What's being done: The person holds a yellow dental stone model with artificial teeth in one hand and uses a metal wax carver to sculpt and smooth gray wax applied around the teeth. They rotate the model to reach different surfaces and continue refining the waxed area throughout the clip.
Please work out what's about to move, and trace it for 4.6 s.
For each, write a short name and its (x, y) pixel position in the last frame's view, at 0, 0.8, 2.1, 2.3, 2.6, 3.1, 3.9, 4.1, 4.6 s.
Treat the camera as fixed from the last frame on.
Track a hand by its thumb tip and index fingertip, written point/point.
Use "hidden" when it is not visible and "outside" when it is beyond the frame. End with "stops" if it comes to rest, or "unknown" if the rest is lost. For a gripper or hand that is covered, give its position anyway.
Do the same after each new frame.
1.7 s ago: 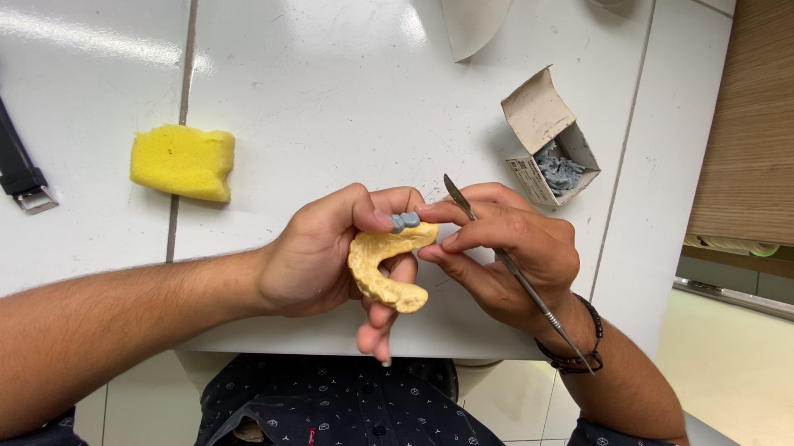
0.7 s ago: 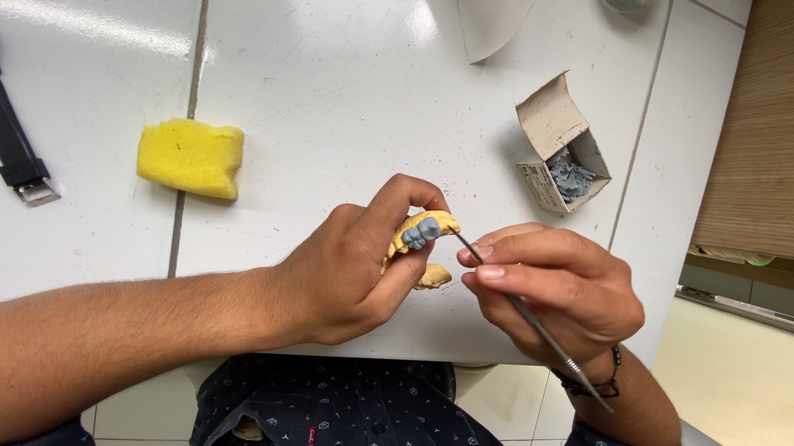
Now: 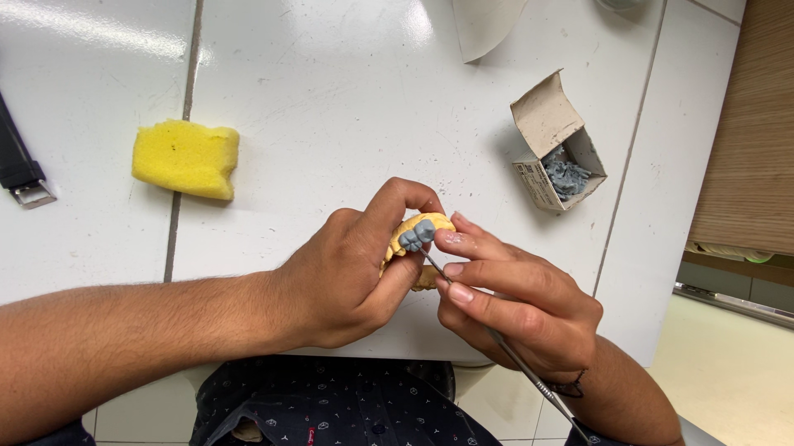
yellow dental model with gray wax teeth: (417, 244) (452, 250) (488, 220) (496, 225) (490, 223) (470, 227) (481, 223) (468, 229) (475, 229)
metal wax carver: (501, 342) (546, 356) (602, 331) (617, 340) (614, 341) (579, 335) (604, 321) (581, 331) (571, 320)
left hand: (411, 256)/(433, 213) (442, 266)/(468, 224) (482, 242)/(503, 189) (487, 246)/(507, 194) (472, 243)/(494, 188) (454, 246)/(476, 195) (471, 240)/(486, 204) (458, 241)/(476, 201) (467, 242)/(481, 205)
right hand: (429, 293)/(449, 286) (470, 299)/(489, 295) (508, 280)/(536, 269) (520, 280)/(556, 270) (515, 282)/(550, 272) (491, 286)/(520, 274) (517, 268)/(557, 261) (492, 270)/(523, 262) (497, 271)/(524, 262)

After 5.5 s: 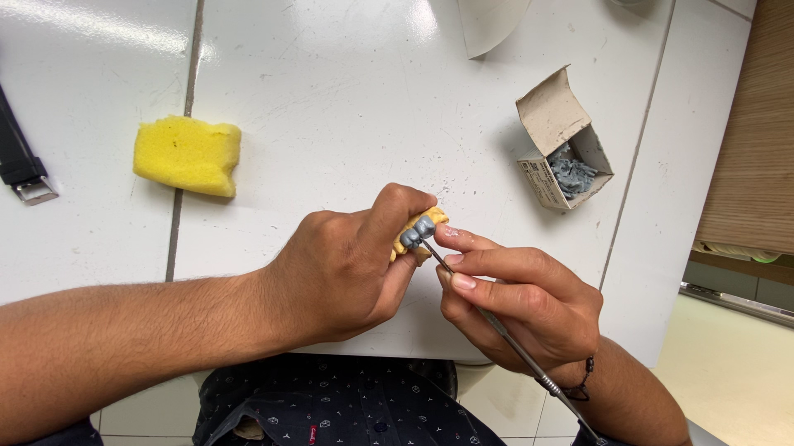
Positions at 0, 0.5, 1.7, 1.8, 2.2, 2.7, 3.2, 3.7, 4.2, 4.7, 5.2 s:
yellow dental model with gray wax teeth: (417, 237) (447, 263) (433, 171) (433, 171) (420, 174) (416, 178) (415, 176) (411, 177) (413, 175) (417, 179) (410, 176)
metal wax carver: (507, 336) (646, 236) (535, 202) (531, 205) (515, 217) (508, 223) (505, 222) (499, 222) (499, 223) (506, 228) (498, 226)
left hand: (413, 253)/(422, 206) (453, 273)/(468, 257) (451, 177)/(450, 169) (450, 178)/(452, 166) (436, 182)/(445, 166) (429, 183)/(442, 166) (427, 181)/(440, 164) (423, 180)/(435, 165) (428, 179)/(438, 164) (425, 185)/(436, 168) (420, 185)/(433, 165)
right hand: (442, 285)/(461, 277) (585, 169)/(599, 178) (476, 178)/(495, 177) (469, 180)/(489, 179) (454, 189)/(476, 184) (446, 190)/(468, 187) (444, 187)/(466, 184) (438, 187)/(458, 186) (439, 187)/(462, 184) (443, 194)/(466, 191) (438, 191)/(461, 186)

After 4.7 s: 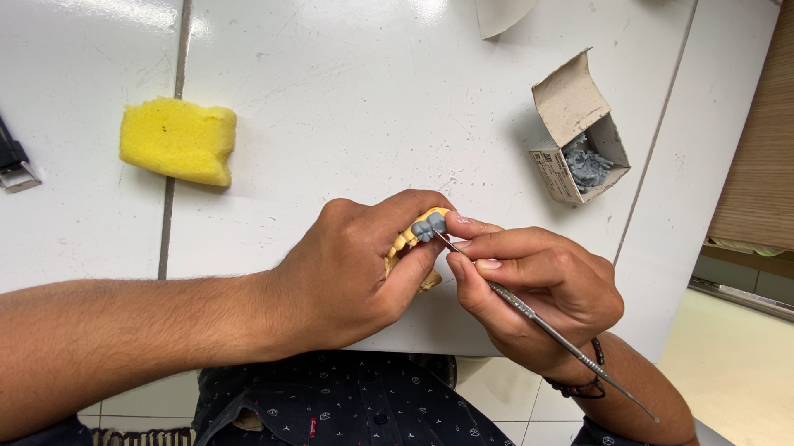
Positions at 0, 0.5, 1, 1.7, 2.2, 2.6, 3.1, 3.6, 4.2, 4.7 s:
yellow dental model with gray wax teeth: (417, 238) (407, 237) (405, 236) (402, 238) (398, 234) (400, 230) (394, 229) (395, 233) (388, 234) (387, 232)
metal wax carver: (546, 326) (535, 325) (533, 324) (530, 328) (519, 319) (510, 304) (502, 303) (498, 305) (496, 303) (492, 304)
left hand: (428, 248)/(445, 222) (421, 251)/(440, 222) (420, 248)/(438, 218) (417, 248)/(436, 224) (407, 248)/(424, 218) (405, 242)/(423, 210) (400, 241)/(416, 207) (400, 246)/(417, 213) (393, 245)/(411, 215) (392, 243)/(411, 214)
right hand: (454, 259)/(488, 263) (446, 258)/(481, 259) (445, 258)/(481, 260) (440, 261)/(472, 264) (435, 256)/(470, 257) (438, 251)/(468, 252) (429, 248)/(457, 251) (428, 252)/(457, 255) (426, 251)/(456, 251) (425, 253)/(451, 253)

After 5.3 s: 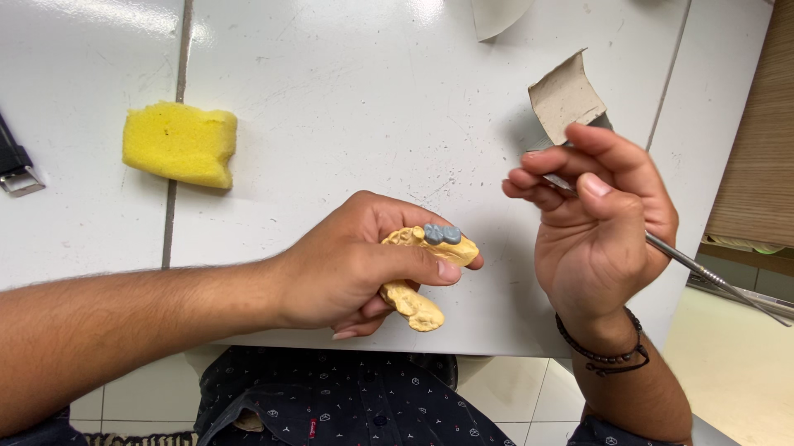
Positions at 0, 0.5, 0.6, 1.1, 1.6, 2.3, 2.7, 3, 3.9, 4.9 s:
yellow dental model with gray wax teeth: (419, 263) (404, 260) (402, 261) (401, 273) (377, 269) (382, 278) (392, 272) (385, 244) (403, 206) (417, 165)
metal wax carver: (661, 245) (635, 232) (608, 254) (523, 321) (507, 346) (505, 369) (500, 342) (496, 306) (514, 297) (519, 236)
left hand: (445, 269)/(467, 276) (431, 260)/(459, 269) (424, 264)/(445, 262) (405, 243)/(445, 231) (387, 230)/(427, 241) (405, 247)/(439, 278) (389, 242)/(428, 240) (376, 257)/(415, 204) (395, 241)/(404, 169) (391, 202)/(405, 147)
right hand: (601, 175)/(574, 131) (684, 173)/(544, 208) (585, 193)/(518, 208) (425, 264)/(474, 260) (413, 303)/(454, 285) (413, 320)/(459, 323) (412, 303)/(457, 282) (401, 259)/(444, 232) (414, 263)/(422, 220) (434, 192)/(445, 142)

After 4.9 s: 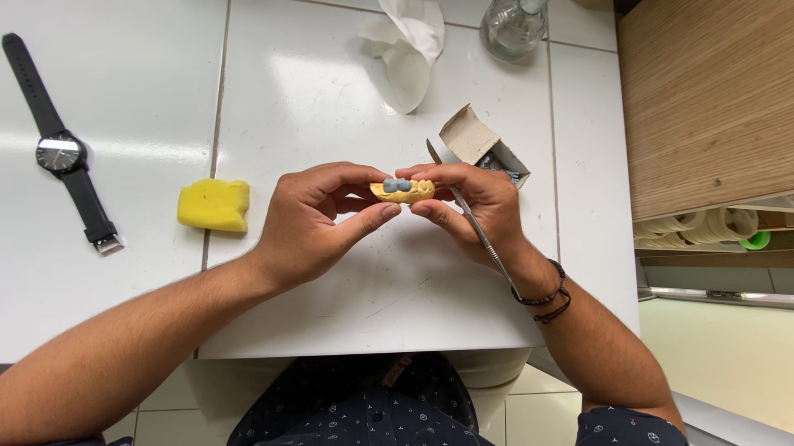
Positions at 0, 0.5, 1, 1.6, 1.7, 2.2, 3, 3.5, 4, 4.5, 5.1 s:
yellow dental model with gray wax teeth: (402, 191) (419, 186) (417, 184) (405, 187) (407, 188) (386, 203) (383, 214) stops
metal wax carver: (474, 223) (490, 227) (490, 225) (504, 240) (562, 228) (527, 264) (511, 272) stops
left hand: (390, 212)/(393, 181) (397, 210)/(407, 168) (399, 211)/(405, 170) (394, 222)/(397, 182) (397, 233)/(398, 196) (394, 246)/(380, 215) (396, 255)/(378, 226) stops
right hand: (416, 207)/(416, 177) (430, 203)/(431, 166) (432, 203)/(432, 164) (459, 207)/(441, 164) (567, 193)/(476, 160) (442, 245)/(451, 230) (432, 249)/(447, 247) (429, 246)/(444, 249) (433, 247)/(444, 250) (431, 248)/(443, 252) (429, 252)/(442, 253)

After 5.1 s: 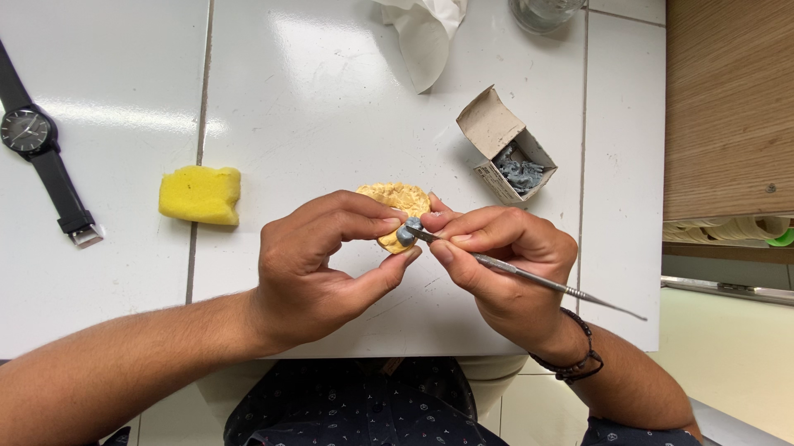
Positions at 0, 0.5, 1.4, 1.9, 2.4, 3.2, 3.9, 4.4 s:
yellow dental model with gray wax teeth: (398, 212) (408, 220) (409, 202) (409, 198) (407, 196) (405, 198) (407, 201) (407, 211)
metal wax carver: (526, 274) (586, 187) (561, 233) (539, 285) (533, 276) (526, 274) (530, 278) (555, 229)
left hand: (406, 254)/(392, 225) (393, 239)/(398, 210) (400, 234)/(398, 206) (407, 247)/(405, 215) (403, 244)/(403, 215) (404, 246)/(404, 215) (406, 249)/(406, 218) (402, 240)/(400, 207)
right hand: (445, 248)/(459, 250) (541, 151)/(531, 130) (481, 213)/(479, 193) (454, 239)/(472, 236) (444, 237)/(462, 249) (438, 240)/(456, 249) (441, 242)/(457, 252) (493, 197)/(502, 204)

